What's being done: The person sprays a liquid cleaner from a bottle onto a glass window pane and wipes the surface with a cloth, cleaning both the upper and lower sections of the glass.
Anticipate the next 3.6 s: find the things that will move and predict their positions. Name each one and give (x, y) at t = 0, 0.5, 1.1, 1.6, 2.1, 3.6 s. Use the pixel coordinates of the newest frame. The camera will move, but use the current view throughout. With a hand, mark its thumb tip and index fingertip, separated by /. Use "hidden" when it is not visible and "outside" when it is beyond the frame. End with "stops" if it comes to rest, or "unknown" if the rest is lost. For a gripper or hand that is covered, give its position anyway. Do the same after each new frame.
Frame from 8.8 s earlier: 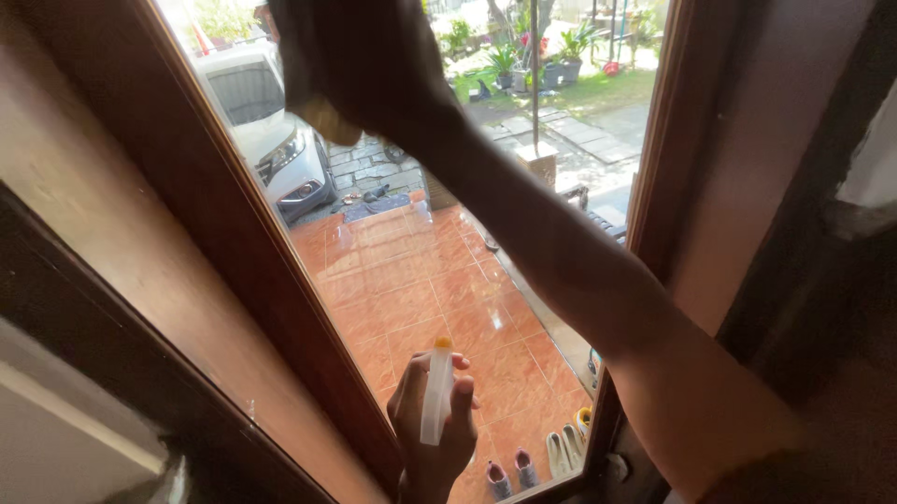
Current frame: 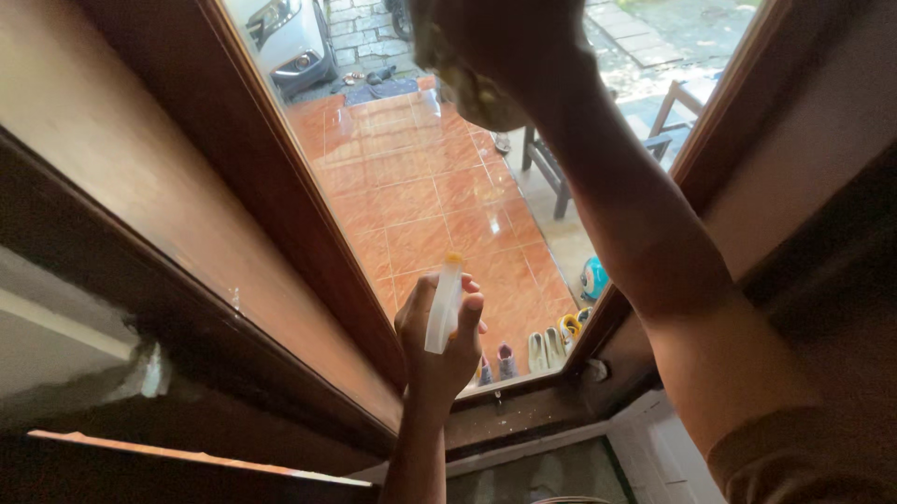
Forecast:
translucent spray bottle with yellow nozzle: (444, 311) (437, 328) (438, 339) (489, 344) (553, 335) (494, 383)
pale green cleaning cloth: hidden (486, 303) (422, 154) (566, 214) hidden (635, 211)
left hand: (479, 295)/(467, 289) (472, 315)/(458, 307) (467, 321)/(460, 318) (519, 325)/(508, 323) (585, 321)/(570, 321) (518, 367)/(506, 365)

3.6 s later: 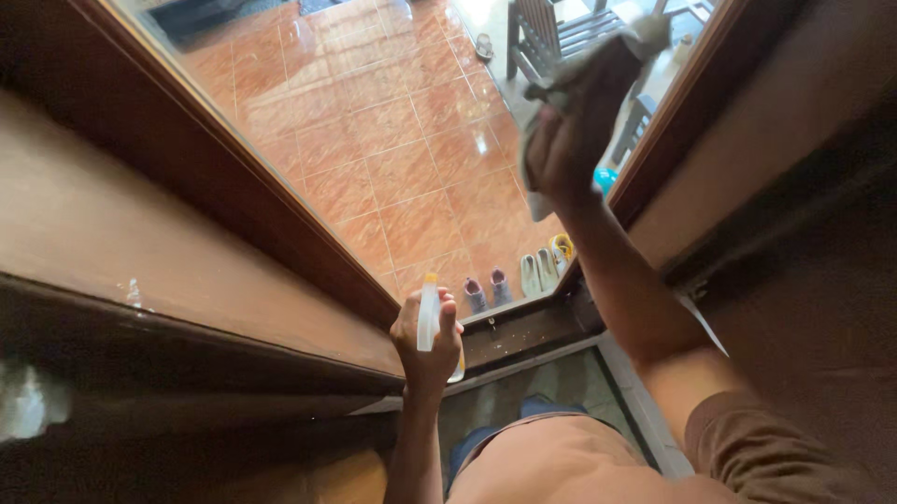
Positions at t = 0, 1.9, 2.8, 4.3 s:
translucent spray bottle with yellow nozzle: (429, 318) (475, 321) (481, 320) (437, 335)
pale green cleaning cloth: (582, 91) (530, 138) (546, 131) (342, 49)
left hand: (452, 299)/(444, 296) (502, 312)/(488, 307) (508, 315)/(497, 310) (461, 324)/(456, 317)
right hand: (546, 113)/(584, 75) (526, 121)/(570, 77) (565, 115)/(618, 77) (337, 141)/(327, 106)

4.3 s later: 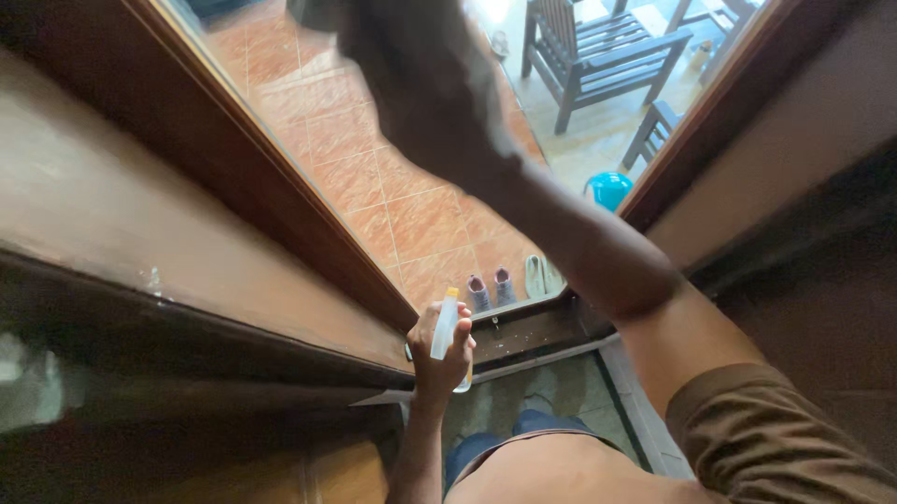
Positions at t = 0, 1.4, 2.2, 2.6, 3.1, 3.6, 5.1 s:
translucent spray bottle with yellow nozzle: (444, 329) (502, 350) (402, 395) (422, 390) (425, 408) (414, 388) (384, 381)
pale green cleaning cloth: (350, 28) (497, 286) (403, 316) (518, 220) (444, 297) (468, 245) (445, 300)
left hand: (470, 318)/(463, 310) (523, 335)/(507, 335) (423, 384)/(419, 384) (440, 384)/(439, 381) (444, 397)/(442, 394) (431, 379)/(432, 376) (401, 373)/(402, 370)
right hand: (345, 128)/(334, 91) (501, 298)/(485, 291) (407, 335)/(389, 327) (517, 227)/(533, 211) (442, 316)/(427, 306) (499, 210)/(527, 192) (451, 294)/(447, 291)

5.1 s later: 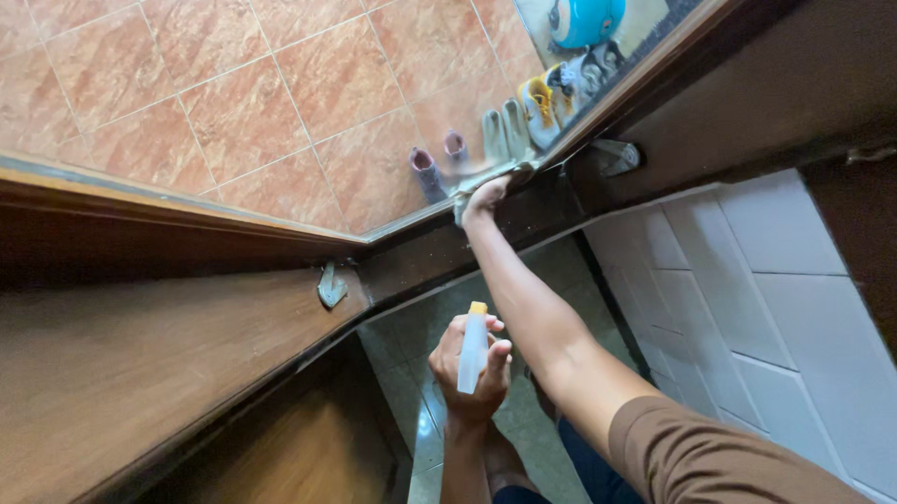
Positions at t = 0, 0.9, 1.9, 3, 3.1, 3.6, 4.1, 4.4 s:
translucent spray bottle with yellow nozzle: (472, 353) (491, 365) (490, 346) (575, 355) (568, 353) (556, 346) (511, 350) (534, 344)
pale green cleaning cloth: (484, 186) (578, 149) (447, 217) (491, 212) (510, 194) (416, 228) (501, 193) (569, 174)
left hand: (512, 338)/(495, 324) (539, 355)/(511, 337) (532, 336)/(516, 324) (623, 343)/(593, 330) (617, 342)/(586, 328) (608, 338)/(574, 323) (555, 338)/(530, 330) (576, 334)/(554, 329)
right hand: (493, 177)/(484, 172) (547, 161)/(583, 119) (498, 167)/(483, 153) (518, 221)/(496, 210) (532, 196)/(515, 178) (437, 226)/(420, 210) (525, 208)/(524, 183) (551, 174)/(543, 176)

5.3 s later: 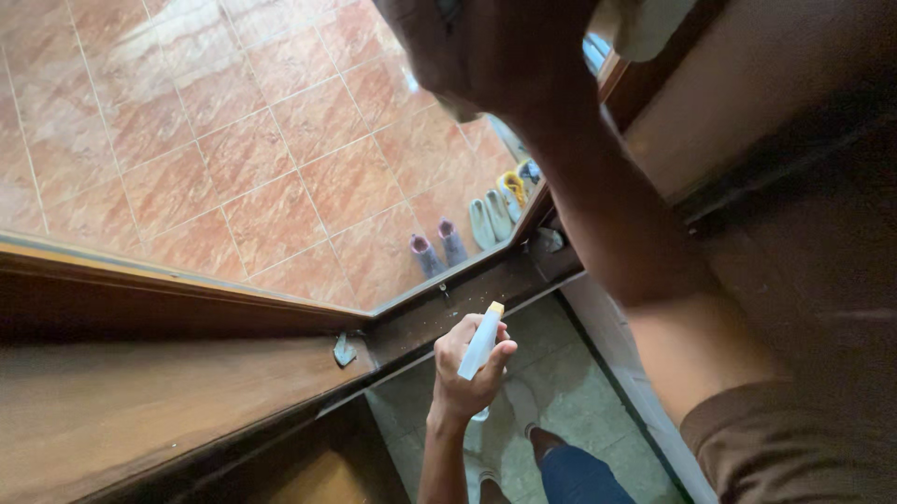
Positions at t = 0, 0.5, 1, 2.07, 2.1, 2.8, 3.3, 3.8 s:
translucent spray bottle with yellow nozzle: (481, 344) (501, 367) (518, 336) (468, 410) (465, 413) (471, 479) outside outside
pale green cleaning cloth: (510, 221) (525, 213) (591, 50) (431, 283) (424, 280) (641, 59) (551, 111) (643, 357)
left hand: (515, 340)/(500, 329) (540, 355)/(523, 345) (559, 330)/(536, 322) (491, 389)/(483, 386) (487, 394)/(479, 391) (512, 473)/(494, 445) outside outside

